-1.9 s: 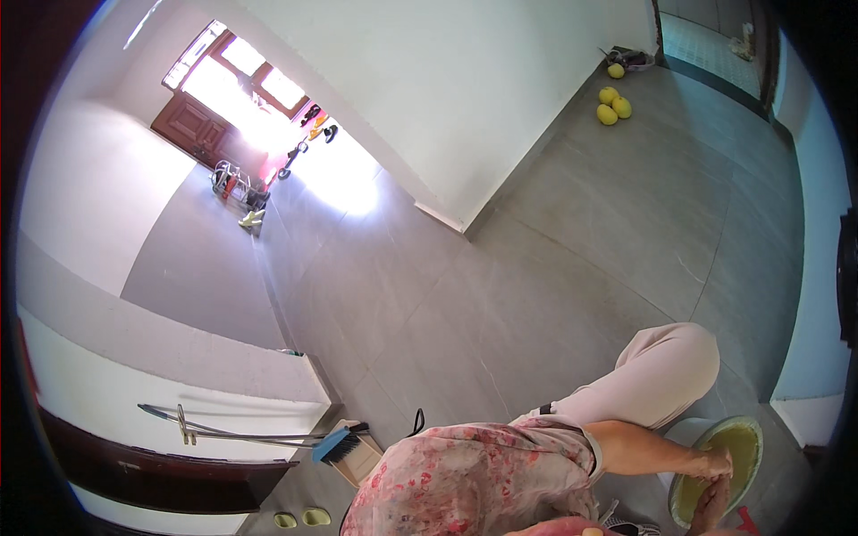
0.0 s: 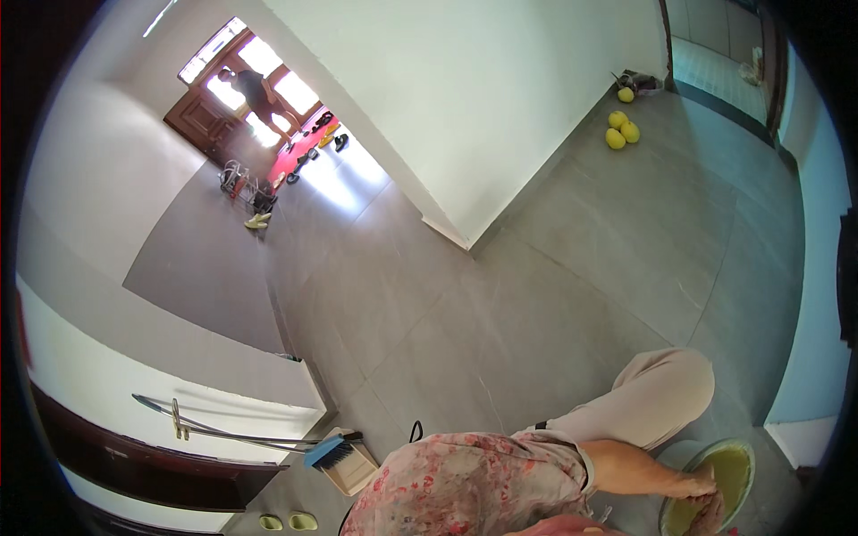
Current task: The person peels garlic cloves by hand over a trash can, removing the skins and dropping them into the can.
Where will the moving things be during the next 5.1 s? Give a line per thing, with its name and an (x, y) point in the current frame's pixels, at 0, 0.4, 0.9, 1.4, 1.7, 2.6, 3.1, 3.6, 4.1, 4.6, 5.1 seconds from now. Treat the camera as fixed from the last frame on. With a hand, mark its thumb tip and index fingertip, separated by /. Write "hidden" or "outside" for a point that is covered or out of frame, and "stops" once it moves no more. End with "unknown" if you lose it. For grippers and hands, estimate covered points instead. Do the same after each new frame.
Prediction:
left hand: (706, 501)/(708, 500) (705, 505)/(705, 504) (710, 495)/(706, 496) (709, 499)/(702, 502) (709, 499)/(704, 503) (704, 494)/(698, 500) (713, 490)/(705, 497) (717, 489)/(707, 495) (722, 493)/(712, 500) (721, 499)/(710, 506) (708, 494)/(712, 492)

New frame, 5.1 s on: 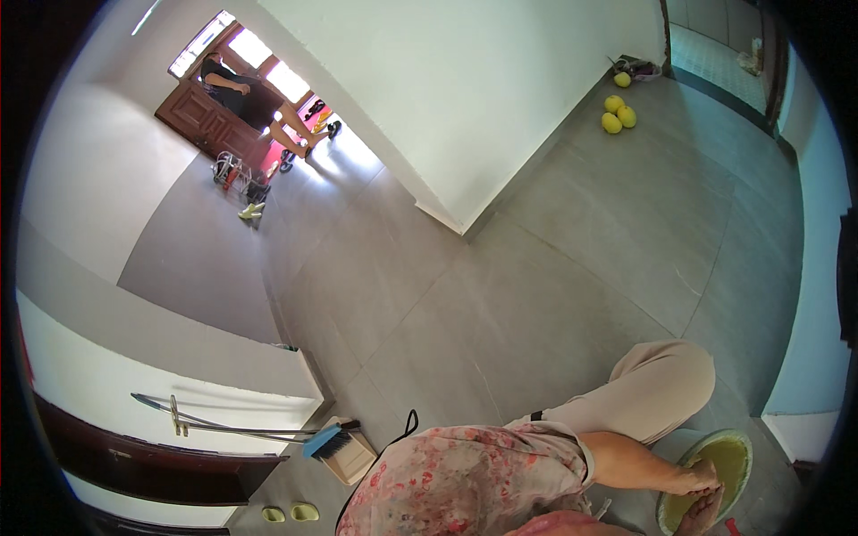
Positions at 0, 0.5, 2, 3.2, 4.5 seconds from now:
left hand: (707, 490)/(712, 488) (712, 492)/(708, 497) (713, 372)/(709, 376) (726, 498)/(725, 498) (719, 491)/(715, 490)
right hand: (722, 487)/(713, 493) (724, 495)/(715, 498) (719, 493)/(724, 490) (721, 508)/(723, 508) (711, 503)/(713, 505)

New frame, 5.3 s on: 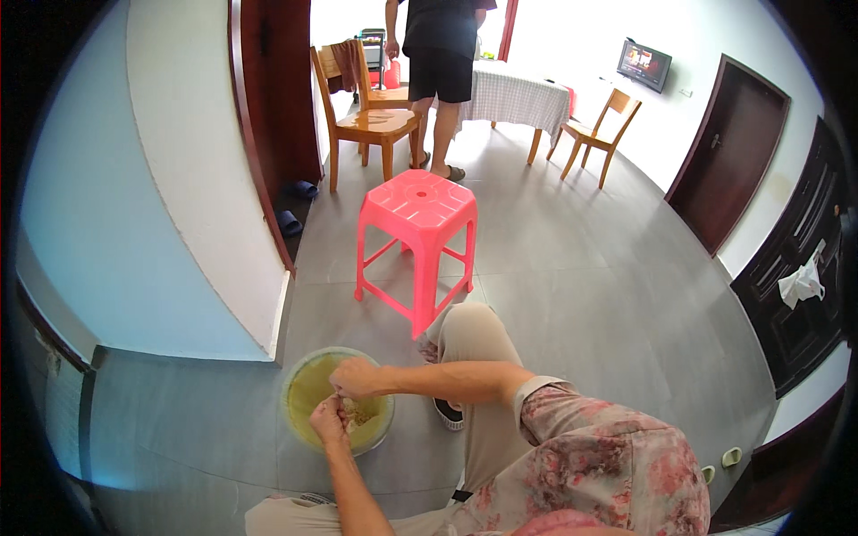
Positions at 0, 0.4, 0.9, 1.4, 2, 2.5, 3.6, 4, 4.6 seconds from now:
right hand: (343, 390)/(344, 387) (346, 396)/(345, 394) (344, 395)/(343, 392) (336, 396)/(342, 399) (326, 392)/(335, 399) (331, 391)/(338, 396) (325, 394)/(337, 402) (331, 396)/(335, 402) (332, 372)/(327, 378)

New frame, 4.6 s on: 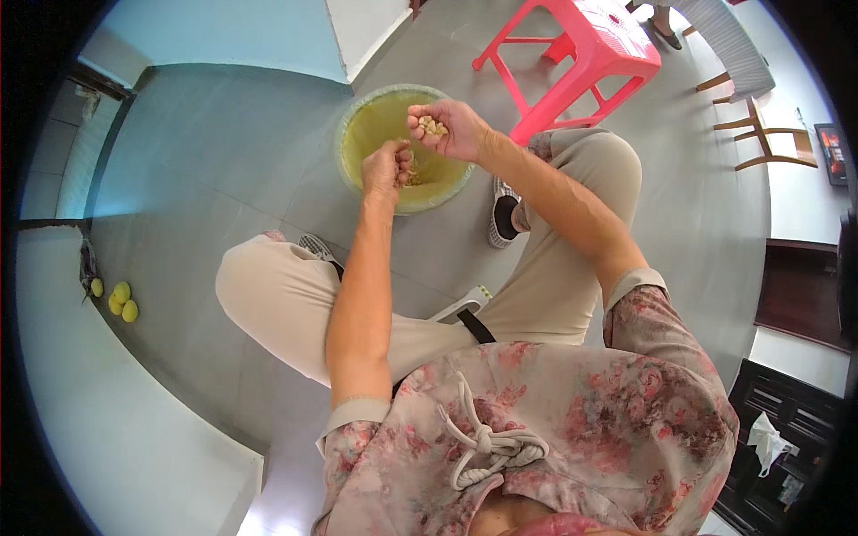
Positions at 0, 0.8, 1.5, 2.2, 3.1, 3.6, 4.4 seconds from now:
garlic cloves: (428, 127) (420, 140) (414, 150) (401, 125) (408, 138) stops
left hand: (397, 136)/(407, 145) (370, 134)/(399, 141) (402, 134)/(414, 149) (388, 124)/(402, 127) (404, 138)/(416, 142) (406, 137)/(417, 147) (401, 142)/(410, 143)
right hand: (426, 108)/(415, 112) (393, 160)/(399, 170) (407, 152)/(417, 161) (410, 123)/(419, 133) (409, 144)/(425, 153) (407, 141)/(420, 154) (405, 148)/(414, 157)

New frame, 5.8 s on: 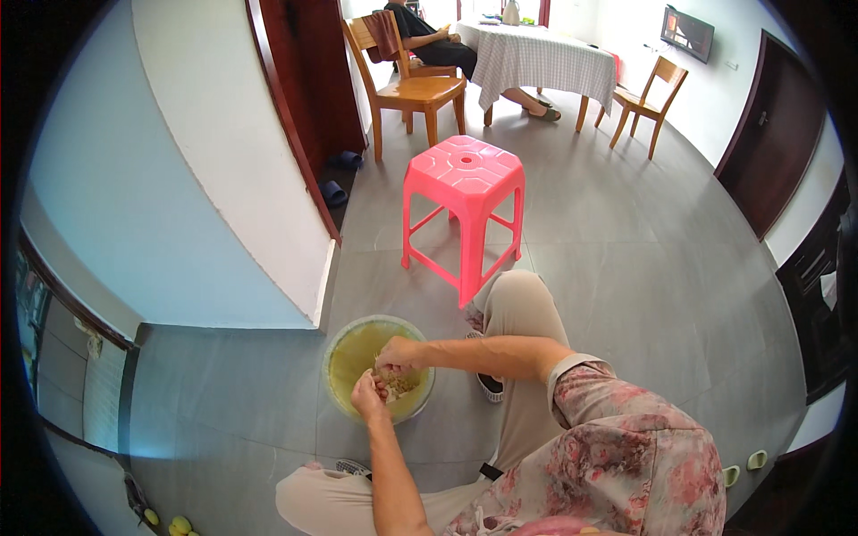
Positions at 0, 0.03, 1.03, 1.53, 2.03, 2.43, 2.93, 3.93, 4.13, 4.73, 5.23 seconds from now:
right hand: (380, 368)/(389, 369) (379, 365)/(388, 366) (375, 367)/(383, 372) (381, 367)/(389, 371) (375, 365)/(384, 366) (373, 364)/(380, 368) (375, 362)/(386, 367) stops

